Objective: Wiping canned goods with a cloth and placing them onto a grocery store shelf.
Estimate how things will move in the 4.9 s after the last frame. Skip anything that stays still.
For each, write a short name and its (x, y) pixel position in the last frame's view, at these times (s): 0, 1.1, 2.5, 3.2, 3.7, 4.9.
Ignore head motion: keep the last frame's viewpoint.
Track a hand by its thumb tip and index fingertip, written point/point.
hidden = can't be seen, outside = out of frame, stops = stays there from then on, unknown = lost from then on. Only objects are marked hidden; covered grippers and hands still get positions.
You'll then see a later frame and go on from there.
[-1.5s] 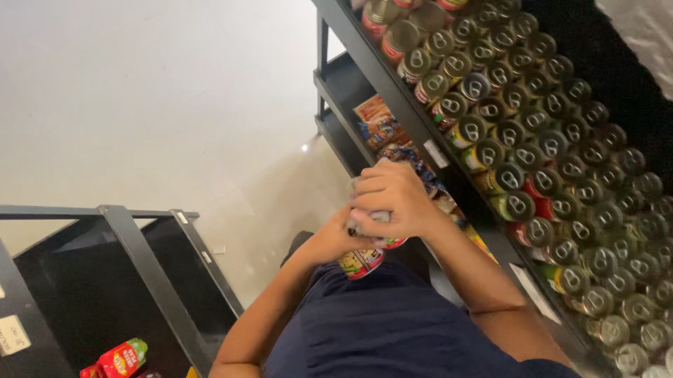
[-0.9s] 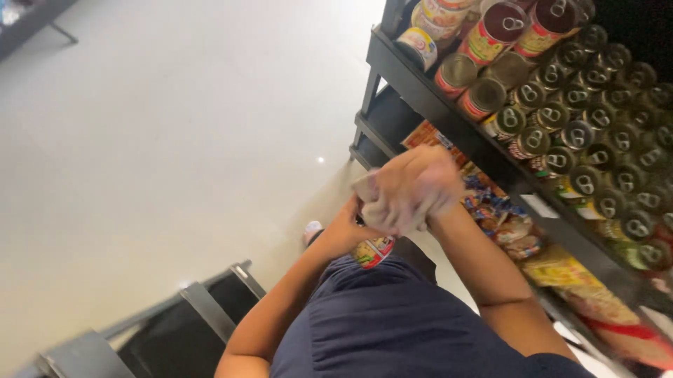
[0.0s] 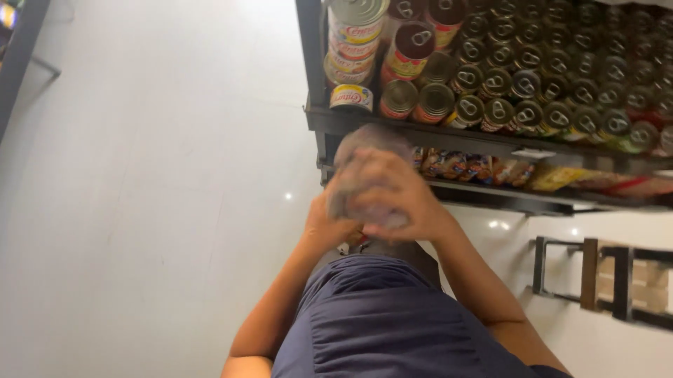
gray-purple cloth: (366, 173) outside outside outside outside (444, 228)
short red can with yellow label: hidden outside outside outside outside (417, 206)
short red can with yellow label: (355, 242) (367, 373) hidden outside outside (358, 224)
left hand: (373, 211)/(359, 171) outside/(430, 354) outside outside outside (392, 210)/(393, 213)
right hand: (362, 230)/(356, 204) outside outside outside outside (425, 218)/(447, 198)

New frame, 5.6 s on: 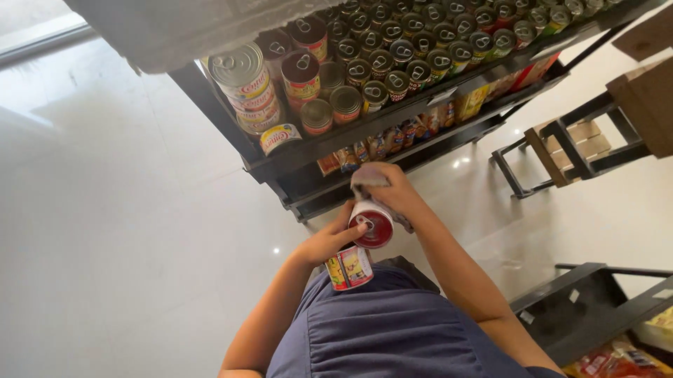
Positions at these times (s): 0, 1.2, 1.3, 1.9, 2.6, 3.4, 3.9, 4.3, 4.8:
gray-purple cloth: (372, 183) (377, 178) (374, 165) (389, 99) (364, 203) (439, 200) (442, 183) (376, 196) (357, 210)
short red can with yellow label: (371, 224) (350, 153) (355, 142) (340, 77) (331, 67) stops
short red can with yellow label: (349, 268) (344, 207) (349, 197) (341, 186) (348, 184) (395, 205) (422, 218) (358, 196) (336, 210)
left hand: (362, 226)/(356, 200) (331, 163)/(343, 166) (335, 151)/(344, 155) (322, 137)/(333, 139) (315, 152)/(324, 153) (438, 236)/(444, 178) (429, 242)/(422, 195) (379, 214)/(357, 177) (358, 230)/(334, 185)
right hand: (372, 192)/(359, 177) (369, 183)/(357, 159) (368, 169)/(361, 146) (348, 85)/(344, 49) (349, 184)/(343, 154) (444, 210)/(430, 177) (433, 172)/(442, 163) (366, 201)/(361, 175) (355, 215)/(352, 193)

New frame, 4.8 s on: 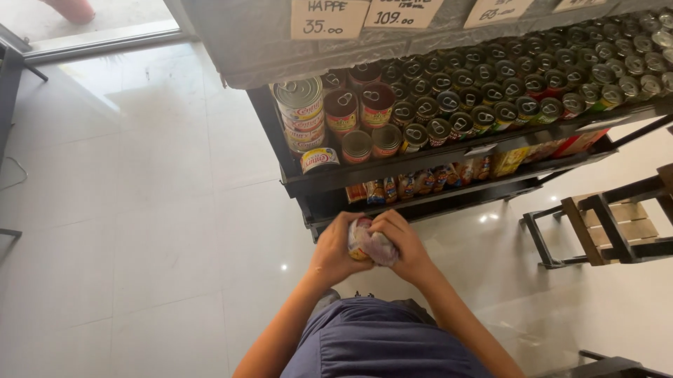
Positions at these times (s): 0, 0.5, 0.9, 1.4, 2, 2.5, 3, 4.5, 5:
gray-purple cloth: (377, 245) (409, 256) (408, 242) (387, 250) (423, 242) (414, 249) (409, 243) (400, 217) (397, 238)
short red can with yellow label: (357, 240) (379, 239) (388, 253) (379, 219) (397, 237) (386, 239) (377, 257) (377, 233) (376, 211)
left hand: (375, 264)/(360, 216) (390, 266)/(380, 219) (399, 258)/(391, 231) (377, 225)/(397, 227) (415, 257)/(391, 215) (403, 256)/(393, 225) (396, 281)/(379, 231) (388, 253)/(375, 209) (388, 236)/(372, 186)
right hand: (375, 249)/(376, 227) (401, 258)/(405, 241) (392, 252)/(387, 225) (377, 256)/(376, 234) (427, 217)/(412, 213) (394, 243)/(412, 224) (406, 245)/(387, 220) (387, 209)/(395, 189) (401, 197)/(393, 199)

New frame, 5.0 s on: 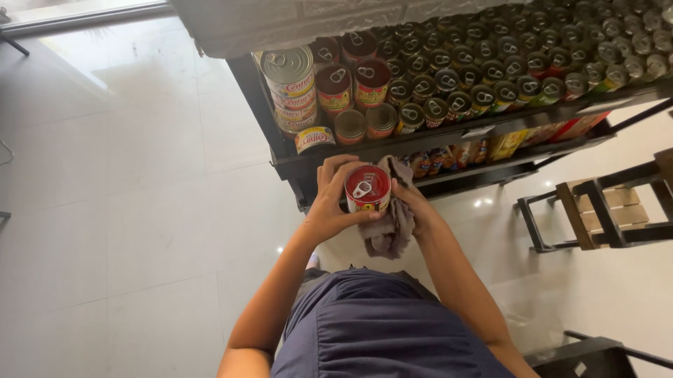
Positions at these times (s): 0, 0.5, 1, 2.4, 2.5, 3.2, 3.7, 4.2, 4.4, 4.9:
gray-purple cloth: (389, 220) (401, 175) (373, 139) (549, 265) (564, 268) outside outside outside outside outside
short red can with yellow label: (368, 191) (362, 139) (362, 112) (370, 125) (370, 125) hidden hidden hidden hidden hidden
left hand: (380, 218)/(365, 166) (376, 156)/(347, 114) (354, 143)/(336, 97) (527, 238)/(528, 246) (560, 246)/(563, 248) outside outside outside outside outside
right hand: (395, 179)/(386, 181) (389, 155)/(405, 136) (369, 141)/(381, 108) (568, 263)/(604, 262) (554, 269)/(596, 261) outside outside outside outside outside

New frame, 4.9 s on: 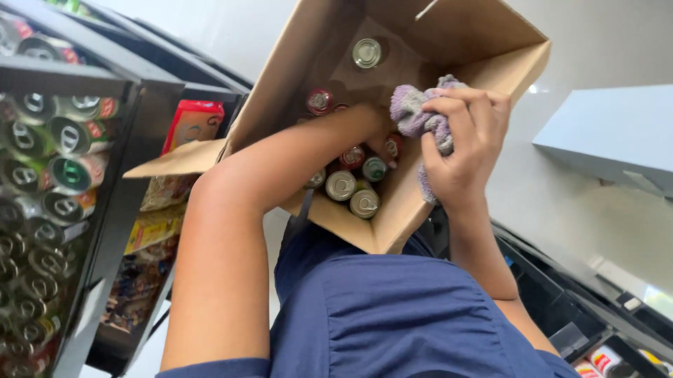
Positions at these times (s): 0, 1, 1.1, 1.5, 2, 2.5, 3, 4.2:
gray-purple cloth: (426, 118) (475, 125) (494, 138) (354, 168) (416, 197) (305, 318) (228, 373) outside
red Mega sardines can: hidden (368, 158) (366, 170) (388, 188) (420, 214) outside outside outside
red Mega sardines can: hidden (394, 119) (389, 117) (339, 122) (321, 183) (237, 330) outside outside
left hand: (392, 165)/(411, 128) (385, 153)/(396, 112) (388, 156)/(408, 118) (337, 137)/(341, 94) (291, 176)/(323, 152) (211, 321)/(222, 301) (233, 374)/(205, 334) outside
right hand: (433, 128)/(431, 113) (477, 139)/(496, 114) (518, 145)/(551, 113) (374, 193)/(347, 171) (418, 208)/(436, 135) (298, 327)/(311, 270) (238, 374)/(216, 362) outside

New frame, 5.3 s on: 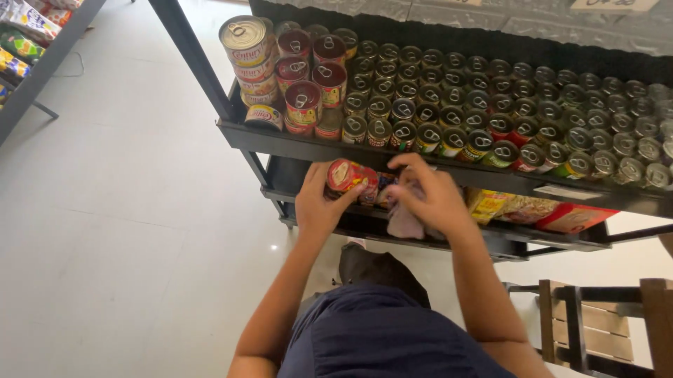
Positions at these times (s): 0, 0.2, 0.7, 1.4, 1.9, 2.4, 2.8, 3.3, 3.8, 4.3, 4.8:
gray-purple cloth: (406, 213) (382, 191) (378, 135) (350, 196) (332, 223) (373, 197) (381, 230) (386, 205) (384, 199) (361, 190) (362, 152)
red Mega sardines can: (351, 180) (369, 150) (375, 91) (369, 82) stops
red Mega sardines can: (332, 191) (350, 161) (323, 130) (364, 235) (363, 236) (360, 236) (361, 208) (362, 178) (358, 161) (360, 142) (368, 106)
left hand: (360, 183)/(339, 163) (383, 169)/(361, 135) (338, 126)/(330, 125) (374, 182)/(370, 183) (309, 211)/(304, 195) (386, 238)/(351, 223) (360, 194)/(392, 199) (379, 172)/(358, 157) (369, 144)/(350, 134) (377, 152)/(362, 120) (352, 130)/(346, 101)
right hand: (409, 184)/(403, 163) (367, 171)/(380, 134) (361, 104)/(380, 89) (362, 198)/(363, 194) (341, 220)/(342, 206) (390, 207)/(376, 193) (367, 258)/(378, 237) (382, 207)/(391, 184) (386, 188)/(388, 170) (353, 161)/(372, 132) (355, 121)/(394, 95)

